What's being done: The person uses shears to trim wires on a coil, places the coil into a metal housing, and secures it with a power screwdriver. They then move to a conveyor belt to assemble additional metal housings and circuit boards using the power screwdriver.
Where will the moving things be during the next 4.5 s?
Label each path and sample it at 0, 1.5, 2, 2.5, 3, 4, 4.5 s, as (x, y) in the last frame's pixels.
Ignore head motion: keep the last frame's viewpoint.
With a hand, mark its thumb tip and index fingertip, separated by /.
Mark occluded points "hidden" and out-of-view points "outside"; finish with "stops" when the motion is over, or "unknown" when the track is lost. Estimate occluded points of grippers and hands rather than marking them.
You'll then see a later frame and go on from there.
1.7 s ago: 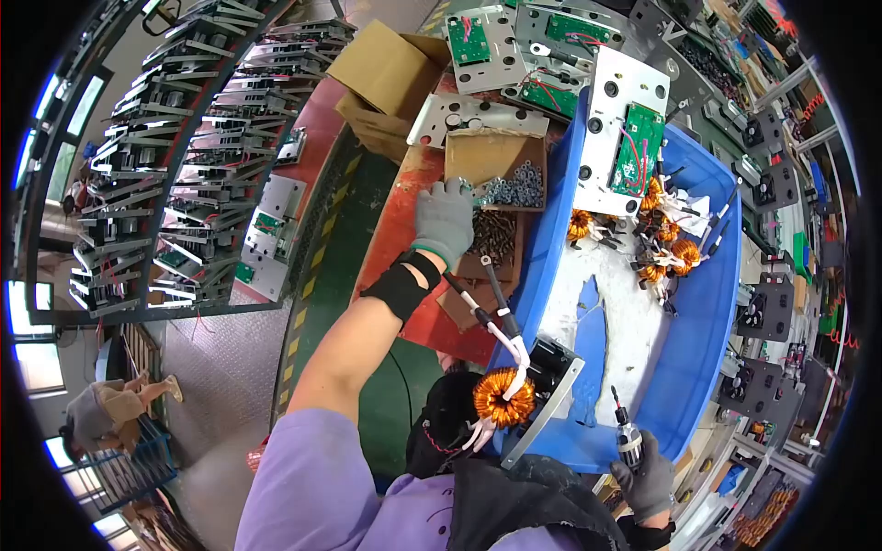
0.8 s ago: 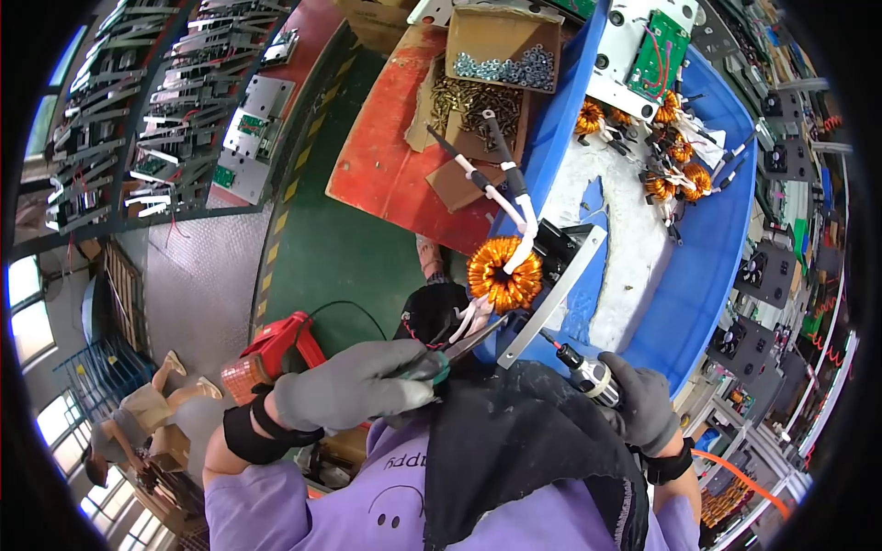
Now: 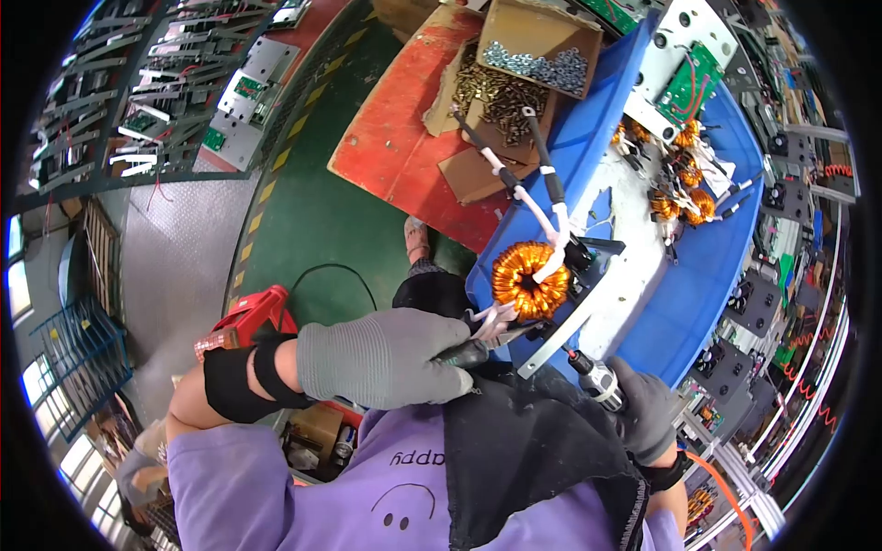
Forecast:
green-handled shears: (480, 349) (494, 363) (306, 424) (247, 435) (221, 438) (231, 420) (303, 423)
power screwdriver with orange hose: (598, 380) (604, 367) (358, 422) (192, 413) (126, 397) stops
left hand: (459, 386)/(441, 362) (482, 384)/(463, 375) (503, 358)/(488, 363) unknown
right hand: (586, 410)/(618, 356) (605, 381)/(626, 350) (618, 377)/(634, 342) unknown

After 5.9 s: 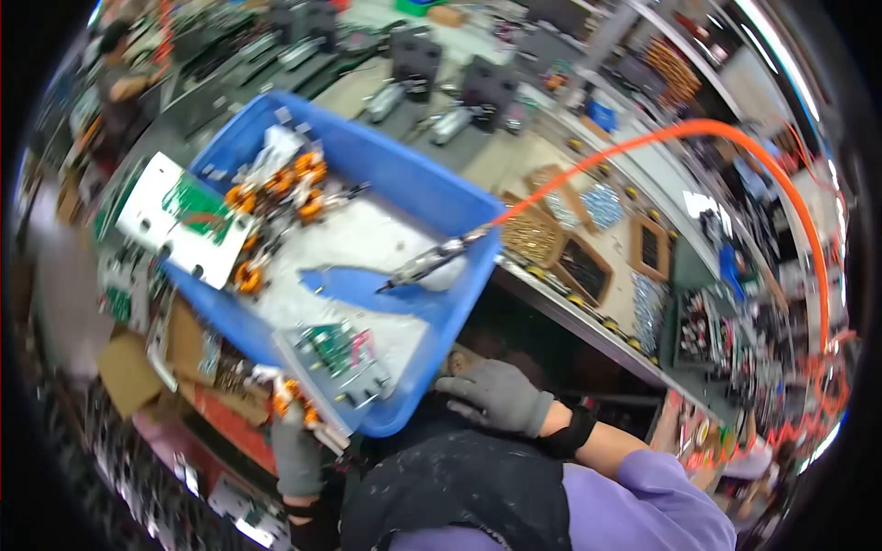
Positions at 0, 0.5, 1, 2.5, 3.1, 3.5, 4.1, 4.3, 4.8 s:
power screwdriver with orange hose: outside outside outside (421, 269) (429, 264) stops
metal housing with copper coil and capacitors: (327, 375) (327, 375) (349, 345) (397, 173) (389, 177) stops
metal housing with green circuit board: (185, 218) (185, 218) (185, 218) (185, 218) (191, 220) (198, 213) (261, 112) outside (496, 2)
left hand: (291, 401)/(299, 379) (285, 396)/(294, 380) (332, 358)/(339, 360) (374, 192)/(362, 190) (156, 214)/(160, 229) (165, 201)/(158, 202) (225, 25)/(229, 6) outside (293, 157)/(271, 145)
right hand: (452, 408)/(439, 387) (587, 383)/(584, 367) (579, 380)/(573, 367) (412, 256)/(390, 228) (438, 238)/(435, 215) (433, 254)/(425, 233) (337, 15)/outside outside (627, 28)/(633, 3)

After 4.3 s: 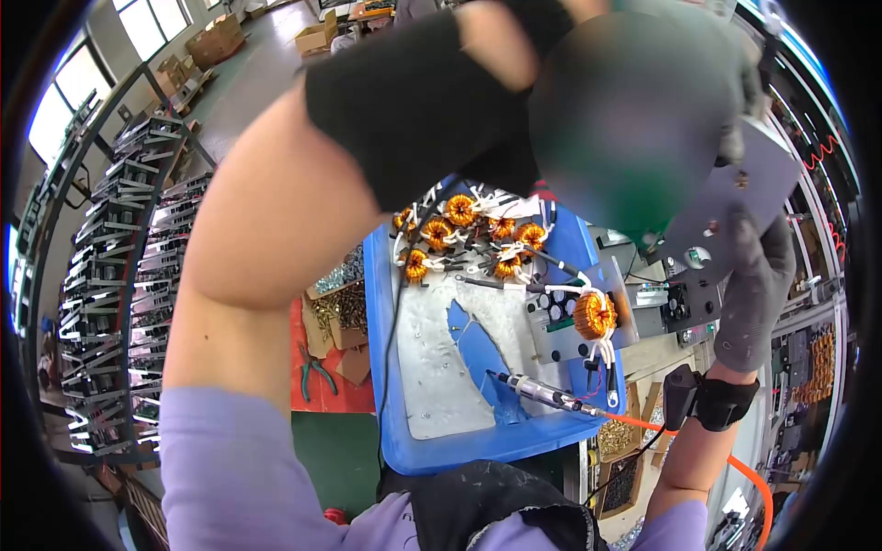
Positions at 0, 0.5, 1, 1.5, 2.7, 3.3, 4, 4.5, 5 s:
metal housing with green circuit board: (696, 207) (759, 253) (735, 310) (709, 299) (626, 193) (619, 179) (519, 189) stops
metal housing with circuit board and capacitors: (319, 221) (319, 221) (319, 221) (319, 221) (319, 221) (319, 221) (319, 221) (319, 221) (340, 222)
crumpled white paper: (523, 198) (527, 197) (495, 297) (453, 405) stops
copper coil with white leads: hidden (531, 236) (538, 252) (432, 352) stops
copper coil with white leads: hidden hidden hidden (506, 262) (506, 262) (497, 287) (466, 288) stops
left hand: (738, 138)/(724, 110) (529, 222)/(520, 192) (502, 258)/(502, 253) (507, 214)/(501, 199) (503, 231)/(498, 213) (491, 266)/(492, 259) (366, 256)/(369, 245) (305, 298)/(303, 299) (304, 203)/(294, 213)
right hand: (732, 219)/(733, 186) (809, 370)/(829, 348) (790, 380)/(798, 375) (788, 371)/(792, 365) (708, 206)/(710, 199) (682, 184)/(685, 178) (558, 157)/(564, 132) (509, 429)/(511, 400) (513, 418)/(519, 413)

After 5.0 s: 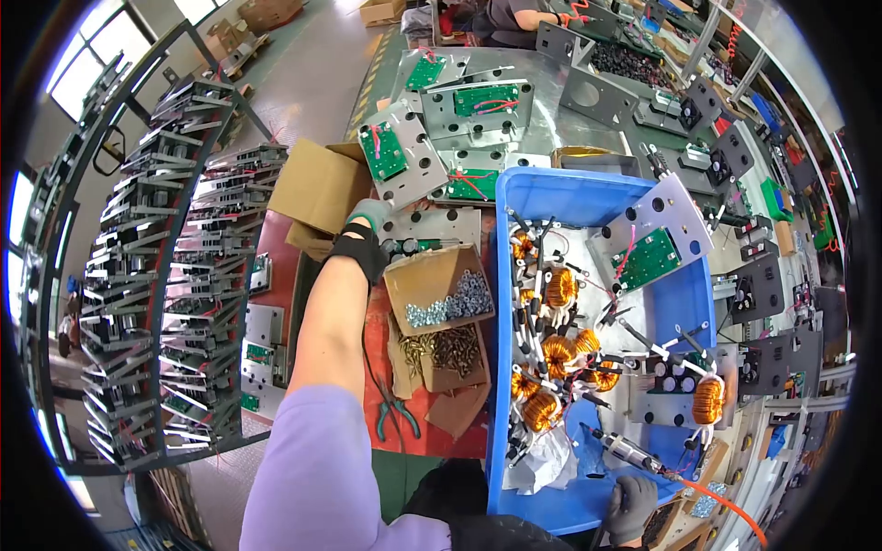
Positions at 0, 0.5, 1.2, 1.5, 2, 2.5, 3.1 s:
metal housing with circuit board and capacitors: (430, 229) (424, 239) (419, 247) (411, 228) (453, 342) (576, 501) (547, 498)
cardboard tray of silver nuts: (440, 289) (440, 289) (435, 306) (430, 319) stops
left hand: (391, 203)/(375, 212) (409, 260)/(403, 257) (365, 254)/(364, 245) (347, 215)/(345, 210) (288, 296)/(290, 268) (571, 536)/(585, 533) outside
right hand: (614, 489)/(620, 485) (615, 488)/(619, 486) (617, 487)/(620, 484) (619, 487)/(622, 483) (614, 495)/(627, 475) (621, 535)/(638, 491) outside/(572, 514)

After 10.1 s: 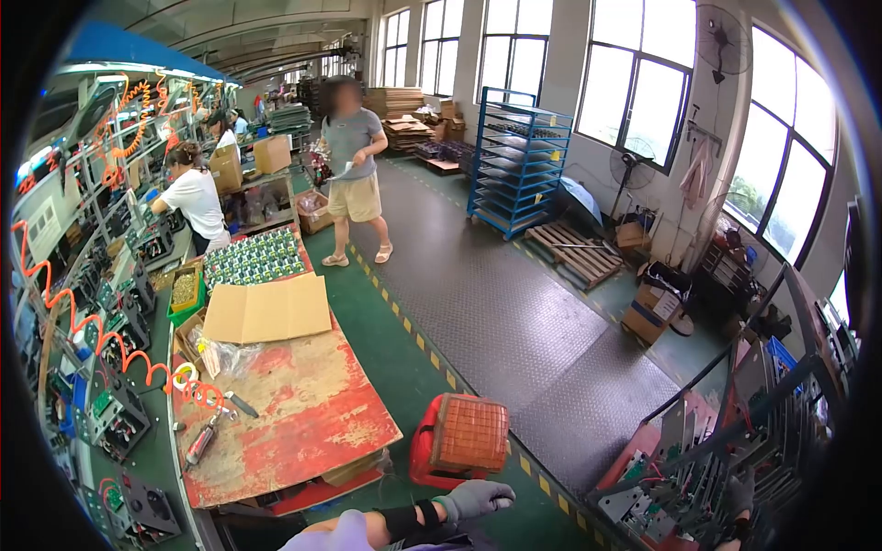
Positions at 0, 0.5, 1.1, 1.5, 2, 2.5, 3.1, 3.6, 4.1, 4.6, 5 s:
left hand: (508, 503)/(512, 497) (504, 508)/(511, 502) (569, 540)/(569, 539) outside unknown
right hand: (734, 478)/(744, 464) (656, 536)/(663, 527) outside unknown

